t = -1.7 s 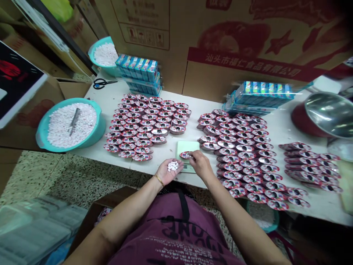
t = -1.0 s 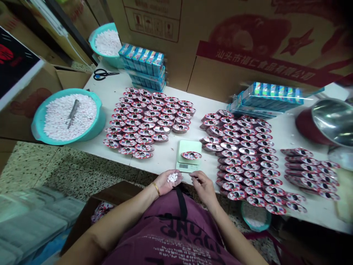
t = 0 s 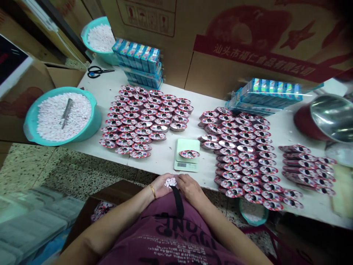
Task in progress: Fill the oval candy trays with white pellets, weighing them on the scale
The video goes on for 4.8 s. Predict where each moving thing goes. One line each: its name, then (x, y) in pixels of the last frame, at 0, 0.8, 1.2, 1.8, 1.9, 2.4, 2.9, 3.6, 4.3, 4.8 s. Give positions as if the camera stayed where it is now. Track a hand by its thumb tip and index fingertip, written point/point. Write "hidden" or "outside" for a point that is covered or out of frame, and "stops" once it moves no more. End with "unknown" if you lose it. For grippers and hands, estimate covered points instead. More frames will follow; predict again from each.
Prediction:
red oval candy pouch: (189, 154) (189, 154) (189, 154) (189, 154) (189, 154) (189, 154) (187, 154) (173, 134) stops
red oval candy pouch: (212, 145) (212, 145) (212, 145) (212, 145) (212, 145) (212, 145) (212, 145) (212, 145) (213, 147) (200, 154)
handful of white pellets: (170, 182) (172, 184) (174, 187) (172, 184) (169, 186) (172, 188) (172, 184) (152, 177) (167, 158) (177, 164)
left hand: (175, 176)/(179, 176) (177, 182)/(181, 178) (179, 187)/(184, 183) (175, 183)/(180, 178) (176, 184)/(180, 179) (177, 187)/(183, 183) (176, 182)/(181, 177) (155, 169)/(158, 169) (173, 153)/(174, 149) (182, 159)/(183, 156)
right hand: (179, 184)/(174, 180) (180, 183)/(175, 176) (181, 187)/(181, 188) (186, 173)/(182, 167) (178, 184)/(173, 178) (181, 187)/(177, 186) (194, 159)/(192, 156) (178, 136)/(175, 130) (215, 154)/(216, 153) (204, 160)/(203, 161)

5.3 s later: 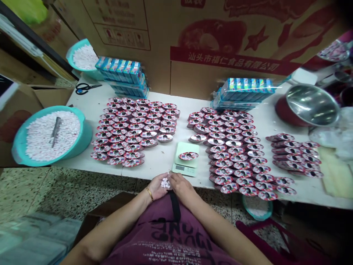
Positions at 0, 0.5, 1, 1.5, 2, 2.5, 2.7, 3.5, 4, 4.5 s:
handful of white pellets: (165, 183) (165, 184) (173, 180) (162, 179) (152, 180) (151, 180) (157, 179) (172, 173) (155, 178) (150, 180)
left hand: (170, 174)/(173, 176) (171, 177)/(173, 178) (176, 174)/(181, 174) (164, 173)/(169, 172) (155, 179)/(159, 171) (154, 176)/(157, 171) (161, 174)/(164, 170) (174, 167)/(181, 166) (158, 174)/(162, 171) (153, 174)/(157, 170)
right hand: (171, 185)/(167, 180) (169, 187)/(169, 187) (183, 178)/(177, 176) (204, 166)/(201, 162) (194, 163)/(196, 151) (191, 162)/(192, 150) (184, 166)/(184, 156) (191, 158)/(188, 156) (204, 164)/(201, 161) (191, 162)/(190, 150)

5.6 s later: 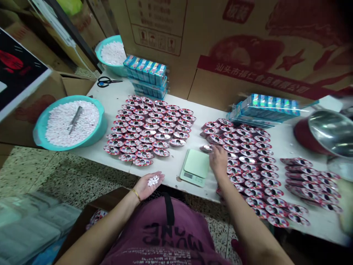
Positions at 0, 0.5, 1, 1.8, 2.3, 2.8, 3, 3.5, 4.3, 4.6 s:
red oval candy pouch: (207, 149) (200, 162) (200, 164) (200, 164) (200, 164) (200, 164) (200, 164) (192, 170) (184, 172) (187, 169)
handful of white pellets: (153, 180) (169, 179) (171, 191) (176, 187) (170, 187) (163, 184) (161, 186) hidden hidden hidden
left hand: (156, 176)/(161, 173) (169, 174)/(175, 171) (175, 182)/(178, 185) (178, 181)/(184, 182) (173, 181)/(179, 181) (166, 179)/(170, 177) (164, 180)/(168, 178) (177, 171)/(180, 174) (179, 171)/(178, 174) (181, 169)/(182, 171)
right hand: (209, 154)/(208, 146) (205, 164)/(204, 157) (177, 192)/(173, 187) (193, 178)/(189, 175) (219, 174)/(215, 169) (212, 174)/(215, 164) (206, 172)/(209, 160) (199, 167)/(197, 160) (196, 166)/(188, 166) (191, 173)/(190, 172)

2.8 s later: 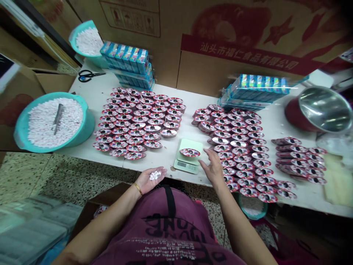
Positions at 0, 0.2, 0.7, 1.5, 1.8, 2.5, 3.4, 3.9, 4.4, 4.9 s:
red oval candy pouch: (190, 152) (190, 152) (181, 159) (173, 161) (175, 158) (189, 152) (172, 156) (153, 151) stops
red oval candy pouch: (232, 187) (232, 187) (232, 187) (232, 187) (232, 187) (232, 187) (232, 187) (219, 178) (217, 187) (189, 152)
handful of white pellets: (155, 175) (153, 177) hidden hidden hidden (164, 174) (143, 175) (151, 165) (162, 169) (161, 172)
left hand: (157, 170)/(162, 168) (155, 171)/(160, 169) (167, 161)/(170, 163) (168, 161)/(168, 163) (170, 158)/(172, 161) (167, 164)/(170, 166) (146, 166)/(148, 167) (155, 158)/(157, 158) (166, 163)/(167, 164) (165, 165)/(167, 165)
right hand: (202, 160)/(204, 150) (196, 159)/(198, 147) (188, 155)/(186, 149) (185, 154)/(177, 155) (179, 162)/(180, 161) (169, 168)/(166, 163) (174, 161)/(174, 154) (216, 179)/(214, 173) (218, 192)/(217, 191) (190, 157)/(190, 155)

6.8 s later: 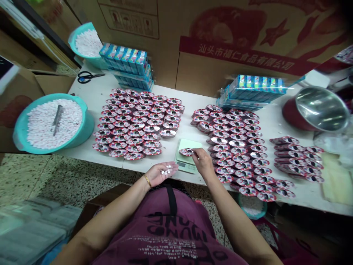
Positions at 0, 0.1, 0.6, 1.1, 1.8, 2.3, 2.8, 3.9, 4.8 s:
red oval candy pouch: (187, 152) (187, 152) (187, 152) (187, 152) (187, 152) (187, 152) (189, 152) (163, 140) (169, 140)
red oval candy pouch: (225, 179) (225, 179) (225, 179) (225, 179) (225, 179) (225, 179) (225, 179) (225, 179) (199, 162)
handful of white pellets: (167, 170) (163, 171) (161, 172) (168, 182) (164, 180) (159, 177) (159, 176) (141, 181) (172, 178)
left hand: (168, 170)/(175, 164) (165, 171)/(171, 165) (164, 172)/(169, 165) (172, 184)/(180, 175) (167, 181)/(174, 172) (163, 173)/(167, 168) (163, 172)/(166, 167) (144, 176)/(146, 171) (173, 173)/(175, 168)
right hand: (194, 154)/(191, 151) (197, 154)/(194, 151) (194, 157)/(190, 154) (182, 180)/(177, 178) (195, 156)/(192, 152) unknown

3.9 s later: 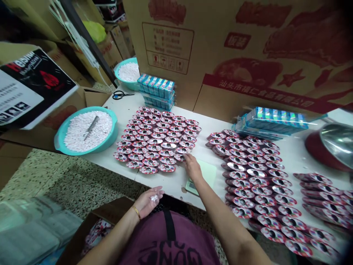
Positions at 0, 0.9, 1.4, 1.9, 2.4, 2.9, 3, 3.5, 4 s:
red oval candy pouch: (242, 213) (216, 186) (208, 175) stops
handful of white pellets: (154, 198) (187, 199) (186, 209) (191, 208) (191, 194) (187, 197) (185, 197) (185, 200) hidden
left hand: (158, 192)/(160, 188) (188, 194)/(190, 190) (187, 196)/(192, 197) (193, 201)/(196, 203) (192, 187)/(197, 187) (188, 193)/(191, 189) (186, 197)/(188, 189) (190, 193)/(190, 190) unknown
right hand: (186, 163)/(184, 155) (226, 194)/(221, 193) (191, 210)/(187, 208) (195, 212)/(190, 211) (212, 177)/(207, 175) (227, 182)/(221, 177) (232, 186)/(227, 182) (223, 189)/(218, 182) (211, 214)/(207, 214)

